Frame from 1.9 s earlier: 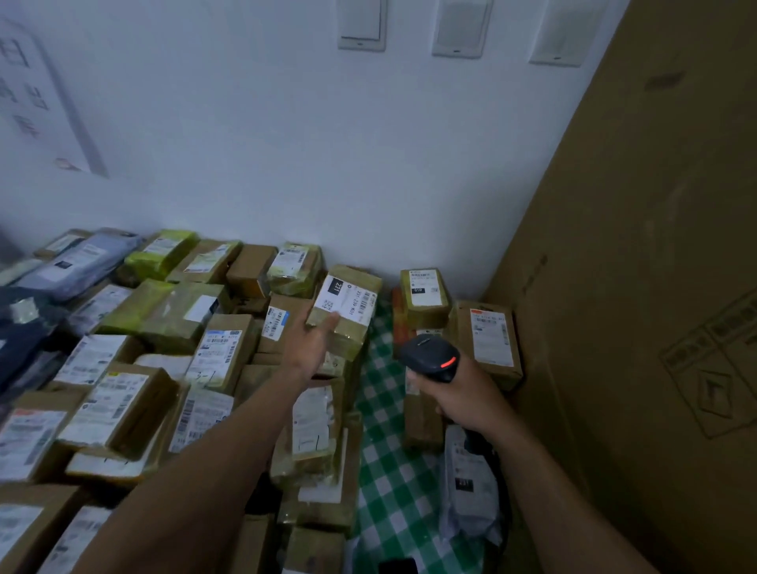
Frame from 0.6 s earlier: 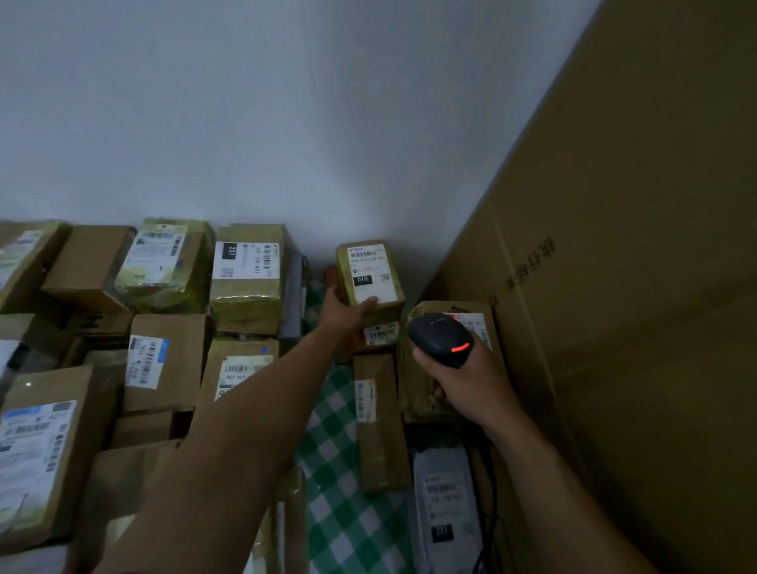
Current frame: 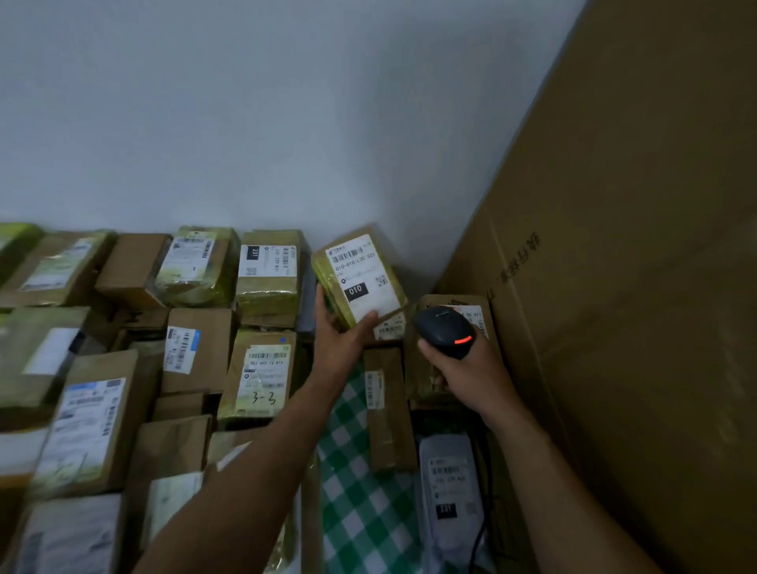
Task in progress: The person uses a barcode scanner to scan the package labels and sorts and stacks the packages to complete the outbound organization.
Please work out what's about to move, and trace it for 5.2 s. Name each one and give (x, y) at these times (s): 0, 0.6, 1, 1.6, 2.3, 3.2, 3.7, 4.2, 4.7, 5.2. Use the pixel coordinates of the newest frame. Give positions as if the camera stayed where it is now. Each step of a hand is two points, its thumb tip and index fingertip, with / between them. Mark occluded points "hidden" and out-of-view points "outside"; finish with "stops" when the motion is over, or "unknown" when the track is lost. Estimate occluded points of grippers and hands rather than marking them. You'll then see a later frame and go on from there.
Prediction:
black barcode scanner: (445, 330) (457, 446) (469, 516) (469, 562) (460, 544) (493, 534) (512, 518) (518, 520) (500, 509) (494, 518)
yellow-taped box labeled 010: (358, 281) (371, 465) (349, 498) (349, 488) outside (358, 526) (367, 554) stops
gray plastic mailer bag: (451, 497) (451, 497) (451, 497) (451, 497) (451, 497) (451, 497) (446, 486) (461, 500) (413, 478) (378, 471)
left hand: (375, 317)/(323, 281) (379, 491)/(317, 424) (357, 510)/(283, 448) (361, 505)/(297, 442) outside/(357, 526) (403, 560)/(374, 484) (448, 539)/(437, 515) (447, 549)/(445, 561) (405, 566)/(384, 544) (380, 538)/(339, 483)
right hand: (415, 340)/(438, 318) (419, 480)/(446, 419) (427, 562)/(448, 471) outside/(440, 551) outside/(443, 531) (466, 560)/(470, 523) (484, 545)/(494, 504) (488, 541)/(501, 501) (451, 552)/(459, 508) (454, 547)/(466, 509)

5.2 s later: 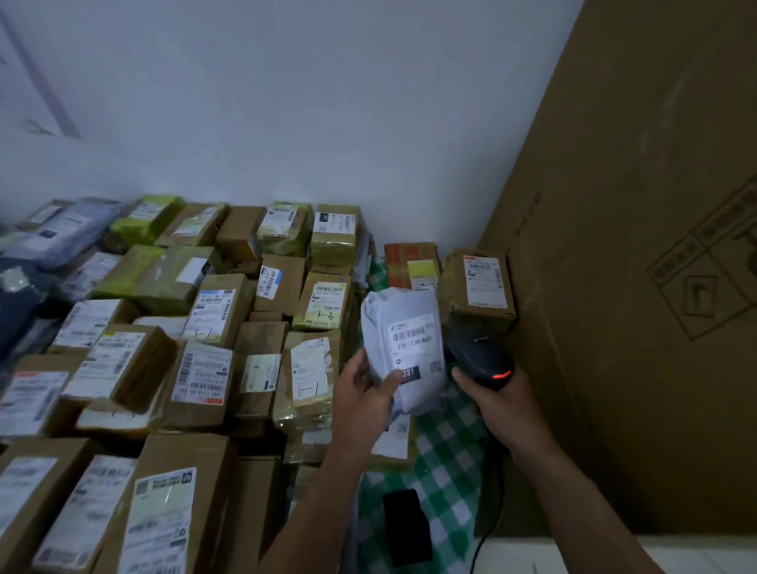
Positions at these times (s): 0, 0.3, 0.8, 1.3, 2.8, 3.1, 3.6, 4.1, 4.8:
black barcode scanner: (480, 356) (467, 357) (463, 364) (478, 366) (500, 395) (496, 393) (490, 354) (480, 349) (464, 310)
gray plastic mailer bag: (405, 348) (400, 341) (406, 340) (414, 351) (459, 435) (456, 448) stops
long narrow cardboard box: (422, 338) (422, 338) (422, 338) (422, 338) (422, 338) (422, 338) (419, 332) (404, 320) (415, 289)
left hand: (402, 373)/(376, 344) (404, 364)/(384, 344) (413, 366)/(392, 346) (414, 372)/(398, 355) (458, 447)/(461, 407) (451, 444)/(459, 417) (451, 360)/(413, 339) (423, 355)/(404, 351) (390, 324)/(404, 316)
right hand: (450, 371)/(462, 353) (441, 374)/(448, 351) (440, 384)/(444, 360) (454, 387)/(466, 357) (474, 406)/(494, 390) (474, 406)/(490, 390) (466, 363)/(485, 352) (454, 359)/(473, 345) (431, 310)/(452, 300)

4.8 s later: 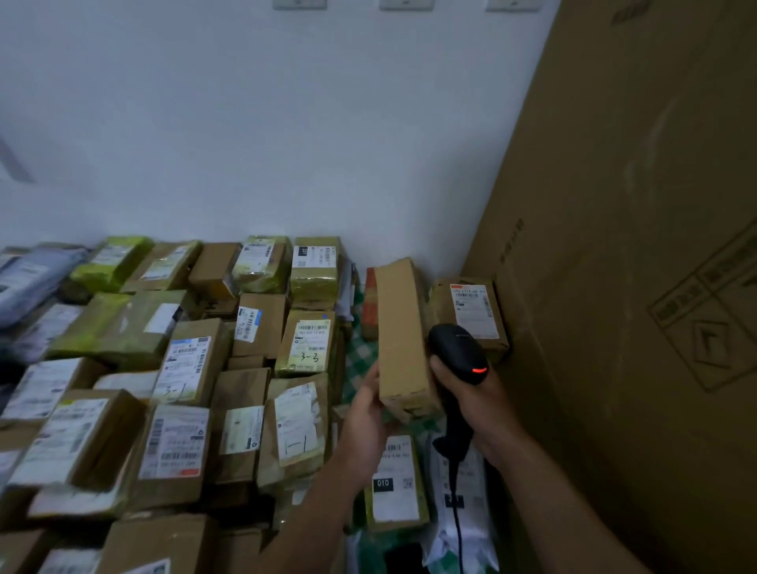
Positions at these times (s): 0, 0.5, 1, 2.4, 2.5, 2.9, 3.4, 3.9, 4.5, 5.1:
black barcode scanner: (458, 354) (481, 357) (476, 355) (429, 365) (430, 366) (453, 358) (447, 361) (448, 359) (455, 309) (453, 314)
long narrow cardboard box: (405, 338) (426, 350) (429, 354) (372, 336) (372, 335) (381, 343) (378, 375) (368, 375) (370, 387) (370, 387)
red-printed box with yellow label: (371, 302) (371, 302) (371, 302) (371, 302) (371, 302) (371, 302) (371, 302) (371, 302) (390, 275) (394, 275)
left hand: (380, 372)/(394, 360) (417, 378)/(392, 341) (440, 391)/(396, 330) (368, 347)/(360, 303) (369, 348)/(360, 304) (388, 355)/(372, 322) (384, 367)/(379, 372) (383, 407)/(378, 373) (393, 315)/(392, 310) (396, 317)/(382, 309)
right hand: (424, 360)/(443, 340) (446, 382)/(471, 344) (441, 388)/(464, 345) (406, 401)/(426, 349) (407, 402)/(427, 349) (428, 388)/(448, 344) (428, 385)/(448, 351) (429, 382)/(444, 353) (436, 324)/(457, 306) (434, 323)/(457, 312)

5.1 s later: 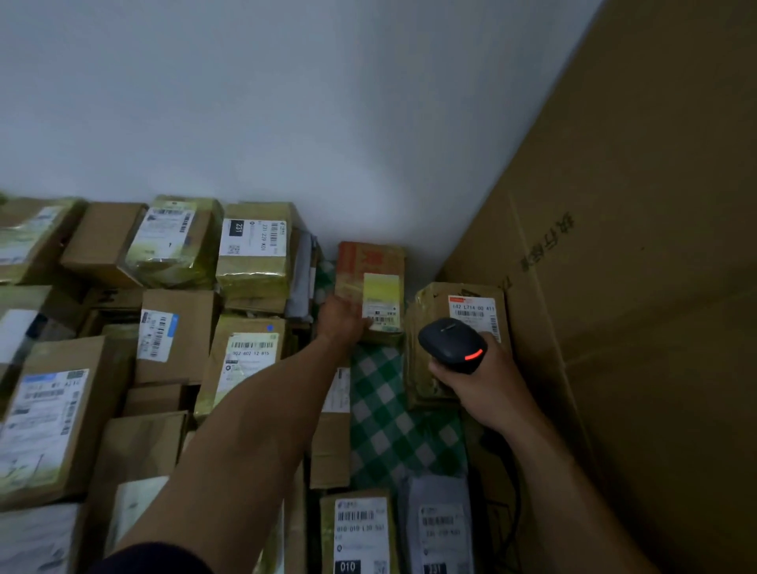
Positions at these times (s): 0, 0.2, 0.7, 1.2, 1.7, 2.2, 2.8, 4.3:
black barcode scanner: (452, 344) (452, 341) (462, 338) (521, 398) (574, 485) (491, 514) (468, 486) (458, 349)
red-printed box with yellow label: (370, 288) (374, 280) (365, 251) (395, 443) outside (277, 357) (277, 326) (359, 293)
left hand: (369, 319)/(351, 305) (363, 306)/(346, 284) (329, 290)/(310, 270) (343, 432)/(300, 374) (398, 561)/(310, 425) (311, 432)/(195, 334) (299, 410)/(195, 317) (362, 343)/(357, 310)
right hand: (427, 365)/(454, 332) (427, 362)/(455, 330) (431, 361)/(459, 331) (455, 449)/(484, 364) (514, 567)/(531, 432) outside/(469, 490) (417, 554)/(443, 460) (431, 370)/(461, 337)

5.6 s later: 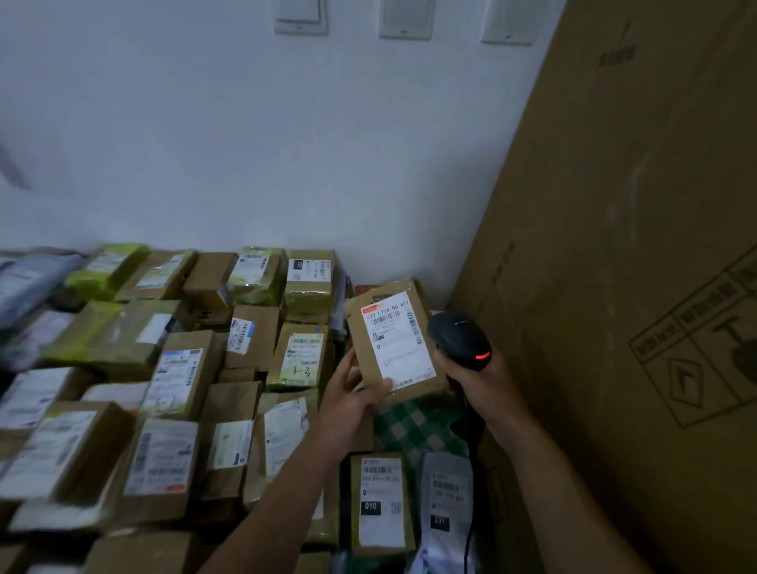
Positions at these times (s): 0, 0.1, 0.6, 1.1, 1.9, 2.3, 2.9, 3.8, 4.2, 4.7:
black barcode scanner: (459, 340) (456, 344) (444, 356) (429, 364) (445, 351) (443, 352) (450, 354) (465, 348) (444, 354) (433, 375)
brown box with red-cornered label: (395, 341) (388, 346) (368, 349) (370, 339) (358, 331) (385, 300) (377, 289) (375, 301) stops
brown box with large white label: (434, 326) (434, 326) (434, 326) (434, 326) (434, 326) (434, 326) (434, 326) (433, 329) (408, 353) (375, 345)
left hand: (394, 388)/(367, 345) (389, 386)/(356, 339) (370, 369)/(336, 326) (374, 355)/(332, 322) (359, 338)/(318, 315) (383, 301)/(371, 289) (388, 336)/(392, 306) (422, 348)/(408, 332) (392, 365)/(387, 336) (355, 342)/(344, 315)
right hand: (430, 358)/(443, 335) (428, 370)/(439, 341) (415, 379)/(430, 343) (403, 384)/(416, 353) (422, 366)/(438, 341) (422, 364)/(444, 342) (429, 367)/(449, 351) (439, 363)/(464, 340) (419, 377)/(441, 339) (408, 405)/(424, 373)

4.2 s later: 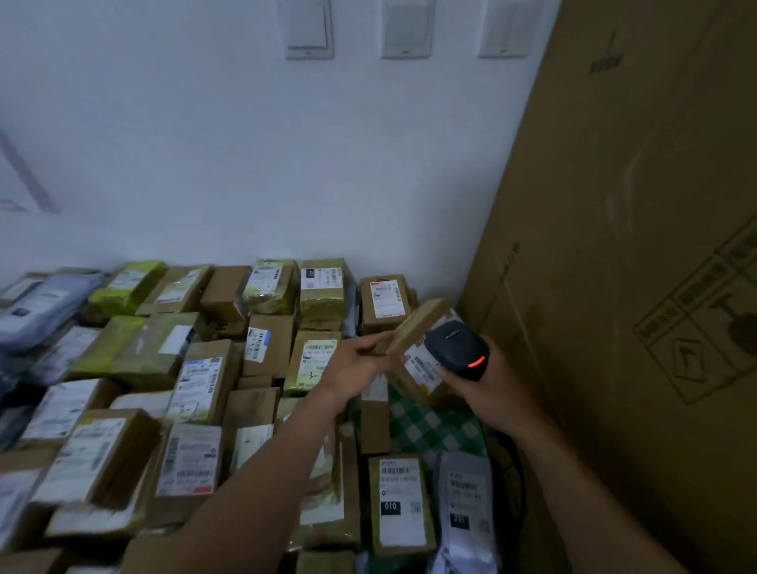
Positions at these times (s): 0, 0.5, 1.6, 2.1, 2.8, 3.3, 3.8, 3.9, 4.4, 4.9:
black barcode scanner: (457, 350) (447, 369) (452, 337) (452, 330) (480, 366) (487, 370) (473, 356) (472, 359) (468, 379) (461, 392)
brown box with large white label: (422, 349) (389, 342) (391, 310) (385, 281) stops
small brown box with blue-marked label: hidden hidden (447, 386) (447, 386) (452, 367) (456, 375) (424, 372) (424, 374) (417, 363) (416, 360)
left hand: (407, 363)/(400, 336) (370, 342)/(359, 318) (373, 317)/(356, 310) (377, 290)/(367, 297) (454, 373)/(432, 373) (461, 398)/(435, 368) (435, 412)/(401, 361) (436, 412)/(399, 359) (417, 403)/(394, 348) (414, 396)/(391, 345)
right hand: (434, 372)/(453, 336) (425, 398)/(439, 368) (431, 356)/(450, 329) (430, 343)/(449, 326) (458, 379)/(479, 368) (463, 378)/(488, 367) (450, 369)/(471, 347) (447, 373)/(468, 350) (445, 398)/(462, 373) (441, 411)/(453, 382)

